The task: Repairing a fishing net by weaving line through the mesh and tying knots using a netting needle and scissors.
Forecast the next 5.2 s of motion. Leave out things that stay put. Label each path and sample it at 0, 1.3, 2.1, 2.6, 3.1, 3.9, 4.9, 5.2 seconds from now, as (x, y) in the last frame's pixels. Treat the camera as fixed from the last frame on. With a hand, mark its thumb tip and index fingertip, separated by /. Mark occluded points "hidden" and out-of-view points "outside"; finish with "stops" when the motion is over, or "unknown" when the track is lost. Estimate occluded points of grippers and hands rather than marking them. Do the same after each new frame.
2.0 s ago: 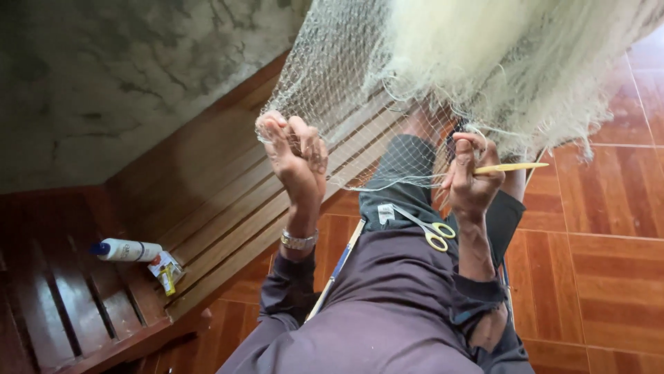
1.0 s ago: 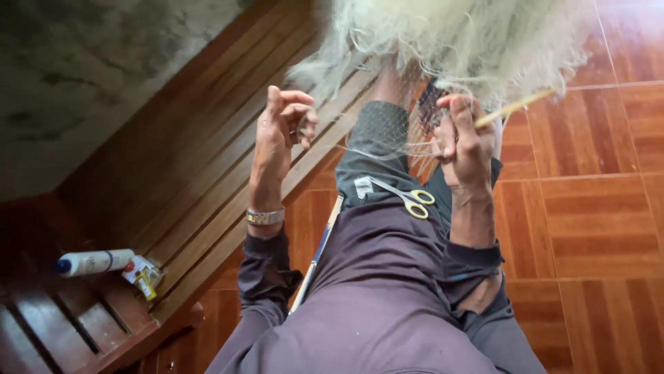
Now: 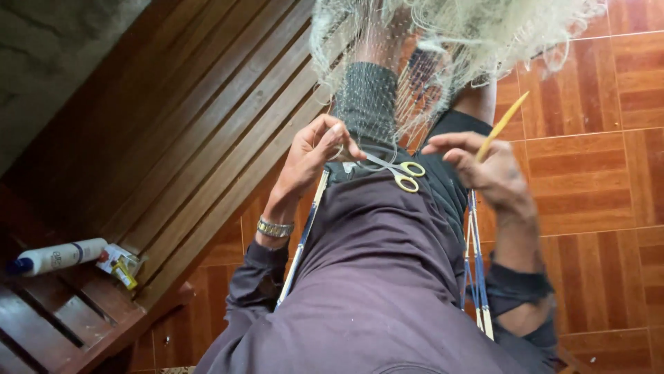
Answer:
white fishing net: (431, 42) (424, 94) (416, 102) (405, 109) (401, 108) (417, 107) (426, 103) (425, 103)
yellow netting needle: (496, 131) (493, 161) (494, 157) (485, 162) (481, 158) (501, 149) (514, 155) (512, 154)
left hand: (342, 127)/(348, 132) (335, 130)/(346, 133) (358, 146)/(366, 154) (345, 139)/(349, 145) (337, 130)/(340, 144) (329, 119)/(339, 130) (350, 112)/(377, 119) (384, 132)/(386, 116)
right hand: (444, 153)/(435, 139) (456, 141)/(443, 148) (457, 140)/(444, 145) (446, 141)/(434, 143) (445, 137)/(433, 140) (461, 134)/(452, 141) (471, 136)/(463, 142) (467, 135)/(460, 142)

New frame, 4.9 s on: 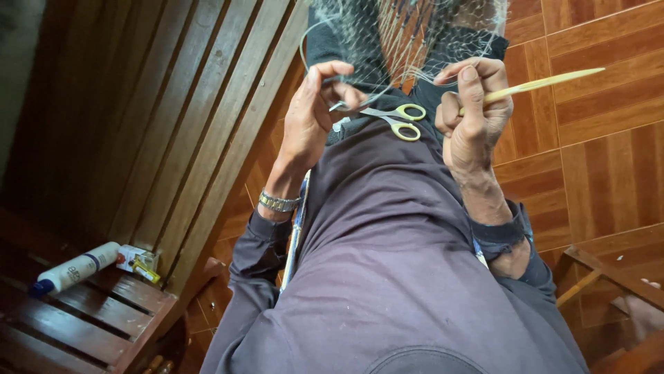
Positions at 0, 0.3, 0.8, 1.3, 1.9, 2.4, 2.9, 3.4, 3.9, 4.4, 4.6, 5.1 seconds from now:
white fishing net: (405, 36) (405, 37) (406, 32) (407, 31) (405, 32) (405, 31) (408, 32) (407, 32) (400, 34) (396, 32) (396, 30) (387, 28)
yellow netting needle: (527, 87) (525, 86) (526, 88) (524, 89) (518, 92) (522, 92) (514, 95) (513, 96) (510, 95) (507, 94) (506, 96) (492, 95)
left hand: (312, 71)/(348, 70) (357, 88)/(359, 63) (385, 90)/(386, 92) (391, 106)/(395, 94) (382, 99)/(383, 103) (356, 80)/(371, 66) (398, 94)/(406, 85) (395, 103)/(402, 82) (390, 99)/(391, 96) (387, 108)/(387, 104) (386, 111)/(387, 106) (374, 95)/(374, 98)
right hand: (468, 71)/(460, 80) (463, 71)/(456, 80) (459, 75)/(458, 79) (455, 77)/(455, 82) (450, 80)/(447, 80) (457, 79)/(453, 79) (450, 82)/(448, 81) (448, 85)/(447, 84) (445, 80)/(445, 78) (444, 81)/(442, 78) (441, 82)/(441, 79) (447, 94)/(441, 82)

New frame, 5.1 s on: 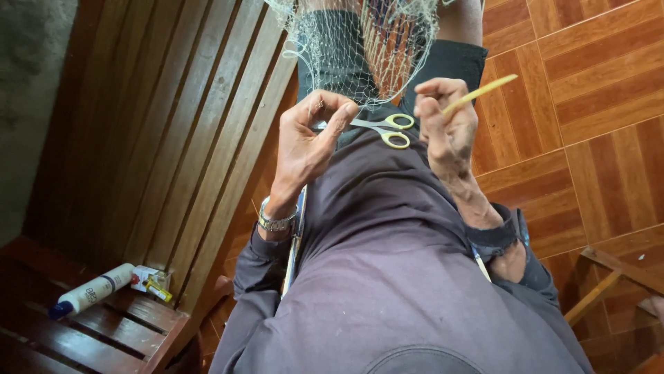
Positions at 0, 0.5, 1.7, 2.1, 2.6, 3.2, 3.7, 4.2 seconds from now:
white fishing net: (361, 44) (348, 43) (362, 44) (370, 43) (380, 36) (365, 34) (342, 43) (336, 44)
yellow netting needle: (469, 97) (394, 125) (391, 114) (365, 118) (354, 109) (366, 105) (331, 91) (316, 108)
left hand: (356, 104)/(356, 107) (345, 107)/(346, 112) (364, 123)/(364, 123) (372, 124)/(372, 123) (321, 121)/(273, 96) (356, 107)/(356, 103) (325, 95)/(320, 85) (312, 132)/(318, 124)
right hand: (426, 99)/(421, 88) (398, 128)/(386, 122) (393, 117)/(383, 108) (379, 121)/(371, 102) (375, 100)/(369, 114) (384, 104)/(369, 101) (396, 124)/(387, 121) (371, 113)/(361, 115)

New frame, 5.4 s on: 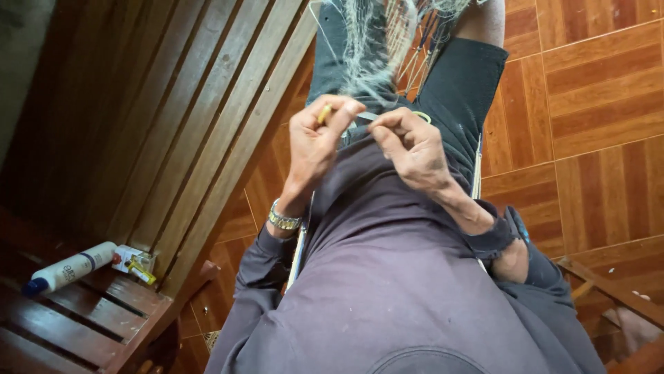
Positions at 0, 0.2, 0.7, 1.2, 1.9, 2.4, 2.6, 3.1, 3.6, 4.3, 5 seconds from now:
white fishing net: (371, 44) (357, 38) (355, 34) (322, 19) (322, 17) (393, 21) (364, 24) (368, 33) (363, 41) (369, 42) (363, 40)
yellow netting needle: (325, 114) (306, 109) (299, 98) (284, 88) (282, 88) (289, 153) (293, 129) (303, 128) (325, 134) (342, 149) (324, 149)
left hand: (361, 104)/(363, 105) (339, 97)/(343, 96) (332, 84)/(337, 84) (313, 73)/(317, 74) (303, 70)/(310, 70) (316, 114)/(308, 147) (321, 97)/(316, 129) (320, 89)/(310, 92) (360, 114)/(368, 105) (360, 119)/(367, 116) (352, 123)/(356, 118)
right hand: (376, 126)/(371, 122) (402, 128)/(395, 127) (414, 118)/(403, 121) (443, 114)/(434, 113) (455, 115)/(452, 113) (419, 117)/(416, 116) (402, 115)/(399, 116) (380, 112)/(377, 112) (373, 117)/(372, 120) (369, 117)/(373, 122) (359, 106)/(353, 107)

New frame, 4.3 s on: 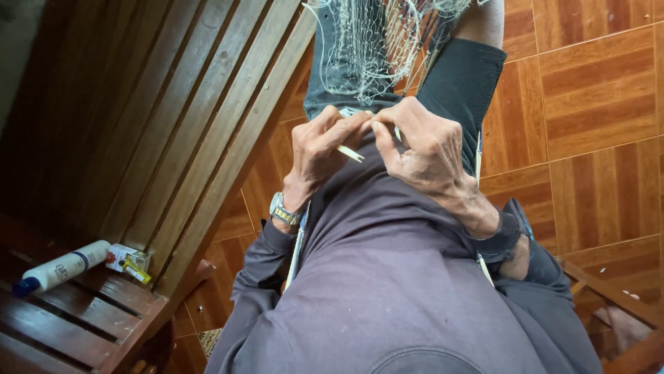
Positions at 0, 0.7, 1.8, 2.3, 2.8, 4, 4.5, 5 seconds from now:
white fishing net: (373, 44) (368, 41) (390, 0) outside outside (383, 14) (371, 16) (378, 25)
yellow netting needle: (344, 151) (326, 150) (334, 147) (338, 151) (342, 155) (327, 155) (305, 179) (305, 159)
left hand: (363, 121)/(370, 117) (355, 125)/(359, 120) (360, 130)/(360, 133) (364, 134)/(366, 139) (365, 135)/(368, 135) (354, 131)/(364, 134) (323, 148)/(334, 145) (334, 134)/(349, 142)
right hand: (373, 119)/(376, 124) (362, 108)/(356, 108) (364, 127)/(353, 112) (376, 133)/(373, 128) (365, 132)/(362, 124) (393, 122)/(388, 129) (342, 129)/(325, 127) (357, 129)/(340, 117)

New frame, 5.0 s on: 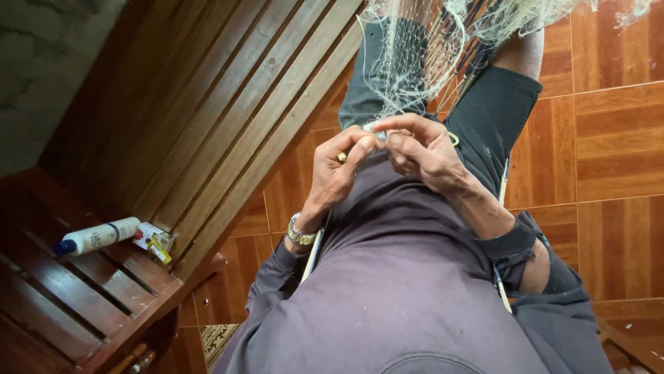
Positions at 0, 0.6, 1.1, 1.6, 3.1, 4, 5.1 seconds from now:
white fishing net: (425, 44) (418, 51) (406, 52) (410, 50) (416, 50) (426, 55) (433, 51)
yellow netting needle: (341, 157) (353, 161) (354, 169) (354, 169) (359, 171) (357, 155) (329, 137)
left hand: (372, 137)/(384, 147) (378, 145)/(381, 148) (375, 144)/(379, 146) (374, 145)/(381, 150) (379, 148)/(382, 150) (384, 147)/(388, 155) (368, 126)/(359, 144)
right hand: (392, 138)/(377, 125) (387, 141)/(383, 135) (392, 134)/(385, 130) (383, 130)/(380, 133) (382, 129)/(378, 130) (389, 144)/(386, 139) (431, 111)/(432, 116)

